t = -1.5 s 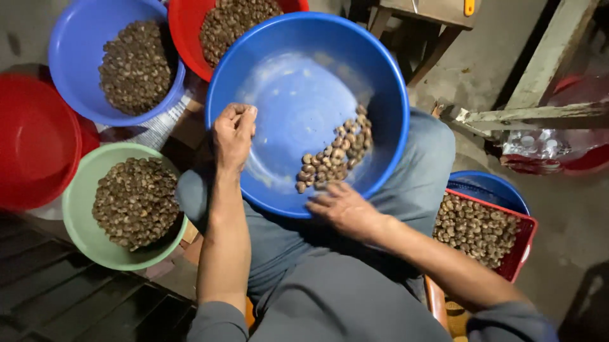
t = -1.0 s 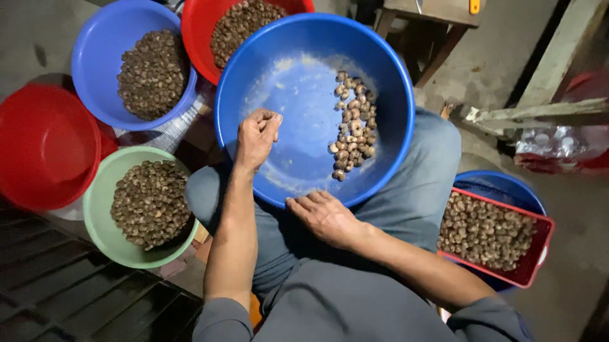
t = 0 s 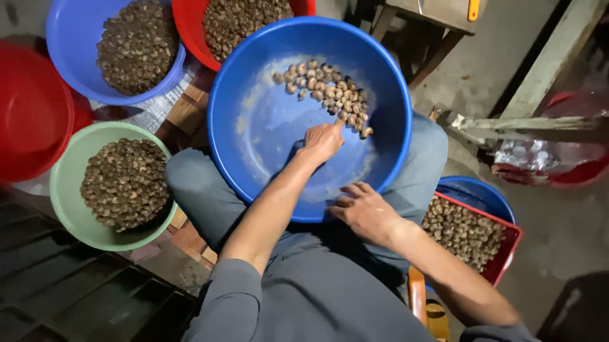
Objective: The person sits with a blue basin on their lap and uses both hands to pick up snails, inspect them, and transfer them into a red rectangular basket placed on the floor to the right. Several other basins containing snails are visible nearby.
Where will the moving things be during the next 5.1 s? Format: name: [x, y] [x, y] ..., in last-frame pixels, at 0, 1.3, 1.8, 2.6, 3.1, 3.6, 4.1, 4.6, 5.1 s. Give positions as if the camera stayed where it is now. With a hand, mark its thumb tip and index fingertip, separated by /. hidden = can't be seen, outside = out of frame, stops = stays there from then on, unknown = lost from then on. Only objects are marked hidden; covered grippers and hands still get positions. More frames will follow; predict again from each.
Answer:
handful of brown snails: hidden hidden hidden [284, 106] [289, 118] [362, 114] [319, 115] [331, 136] [497, 184]
left hand: [342, 139]/[340, 122] [284, 102]/[281, 106] [285, 95]/[285, 95] [284, 88]/[290, 92] [291, 92]/[295, 105] [326, 115]/[322, 108] [331, 109]/[325, 102] [324, 130]/[317, 108] [315, 128]/[310, 118]
right hand: [336, 214]/[331, 212] [305, 109]/[303, 105] [342, 94]/[334, 92] [332, 117]/[337, 111] [336, 127]/[341, 117] [378, 95]/[368, 104] [337, 107]/[321, 119] [338, 112]/[321, 121] [515, 175]/[500, 171]

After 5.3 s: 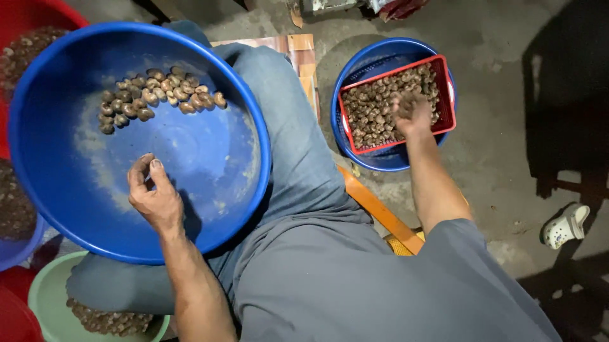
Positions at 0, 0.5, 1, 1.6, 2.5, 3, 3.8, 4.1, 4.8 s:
handful of brown snails: hidden hidden hidden hidden hidden [114, 147] [183, 113] [126, 142] [162, 120]
left hand: [155, 163]/[153, 159] [156, 164]/[157, 159] [153, 156]/[151, 149] [151, 143]/[142, 119] [148, 130]/[145, 133] [98, 133]/[102, 131] [161, 127]/[158, 131] [96, 133]/[105, 130] [137, 127]/[141, 120]
right hand: [415, 89]/[409, 94] [397, 103]/[396, 106] [235, 88]/[223, 79] [179, 150]/[163, 119] [171, 124]/[175, 119] [166, 114]/[169, 112] [146, 106]/[151, 109] [153, 115]/[164, 101] [165, 134]/[173, 131]

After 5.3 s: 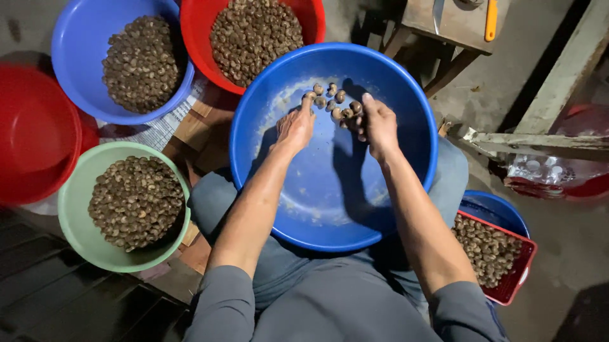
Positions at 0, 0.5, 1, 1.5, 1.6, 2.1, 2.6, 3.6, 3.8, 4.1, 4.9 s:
handful of brown snails: [358, 119] [356, 120] [353, 121] [336, 112] [331, 109] [314, 100] [311, 147] [486, 215] [488, 251] [508, 261] hidden
left hand: [313, 116]/[310, 102] [308, 103]/[306, 112] [312, 100]/[315, 102] [312, 106]/[310, 98] [311, 103]/[309, 96] [311, 94]/[309, 95] [320, 135]/[317, 128] [296, 148]/[299, 150] [300, 148]/[301, 150] [301, 149]/[300, 152] [316, 153]/[317, 154]
right hand: [365, 95]/[361, 110] [325, 112]/[333, 106] [357, 95]/[346, 100] [325, 98]/[331, 88] [321, 98]/[328, 86] [324, 102]/[324, 105] [316, 126]/[308, 141] [508, 202]/[486, 198] [506, 241]/[498, 244] [497, 246]/[509, 248] [449, 159]/[460, 146]

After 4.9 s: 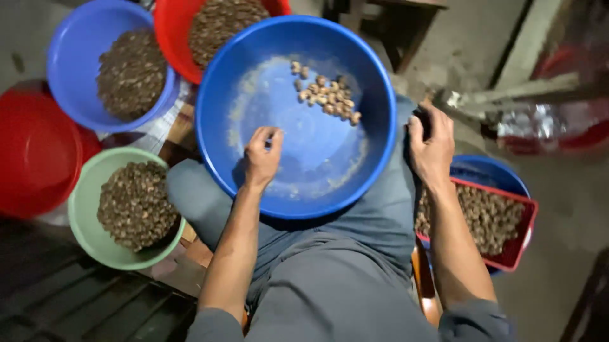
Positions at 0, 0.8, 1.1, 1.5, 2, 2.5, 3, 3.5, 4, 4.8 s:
large blue plastic basin: [296, 117] [299, 134] [292, 134] stops
left hand: [278, 133]/[280, 133] [273, 105]/[275, 94] [271, 102]/[268, 89] [262, 89]/[268, 89] [276, 104]/[267, 103] [263, 90]/[266, 88] [276, 103]/[274, 98] [276, 105]/[268, 99] [261, 83]/[270, 92] [285, 104]/[289, 88]
right hand: [411, 121]/[421, 106] [372, 80]/[362, 44] [336, 93]/[331, 49] [286, 118]/[288, 104] [297, 102]/[300, 89] [291, 115]/[295, 103] [293, 107]/[295, 110] [284, 95]/[289, 95] [299, 87]/[298, 97] [301, 120]/[305, 109]

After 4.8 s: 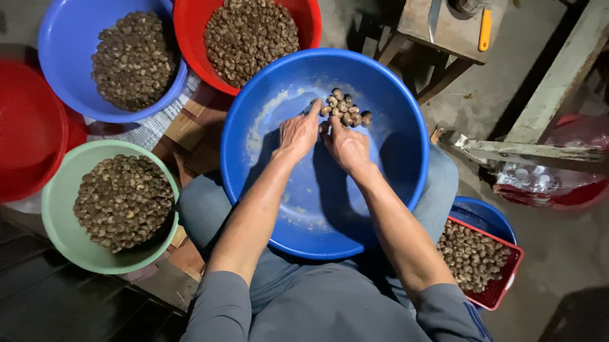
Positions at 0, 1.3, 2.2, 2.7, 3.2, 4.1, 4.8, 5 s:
handful of brown snails: hidden hidden [311, 156] [310, 173] [471, 204] [489, 270] hidden hidden
left hand: [314, 121]/[319, 105] [315, 124]/[307, 118] [306, 121]/[308, 125] [282, 149]/[291, 147] [283, 146]/[286, 148] [286, 146]/[286, 151] [311, 146]/[311, 144] [310, 142]/[309, 139]
right hand: [325, 137]/[331, 128] [329, 119]/[336, 111] [317, 135]/[309, 143] [310, 148]/[301, 159] [494, 186]/[467, 184] [483, 267]/[490, 271] [486, 186]/[486, 179] [399, 153]/[396, 141]

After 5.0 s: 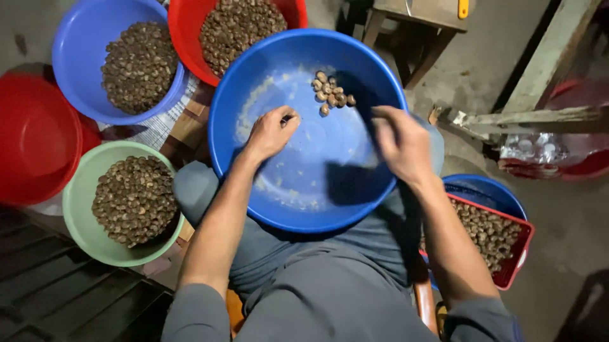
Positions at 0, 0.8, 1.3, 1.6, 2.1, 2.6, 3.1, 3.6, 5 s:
handful of brown snails: hidden hidden hidden hidden hidden hidden [300, 96] [280, 109] [288, 111]
handful of brown snails: hidden hidden hidden hidden hidden [349, 88] [361, 96] hidden hidden
left hand: [297, 122]/[297, 120] [286, 117]/[289, 103] [289, 109]/[288, 105] [284, 113]/[282, 103] [282, 101]/[286, 103] [290, 97]/[290, 95] [306, 99]/[299, 95] [281, 90]/[287, 96] [290, 91]/[293, 98]
right hand: [383, 123]/[378, 111] [339, 119]/[336, 93] [318, 119]/[320, 114] [298, 110]/[302, 100] [293, 109]/[301, 104] [350, 66]/[337, 75] [355, 82]/[354, 88] [333, 103]/[335, 87] [322, 110]/[327, 102]

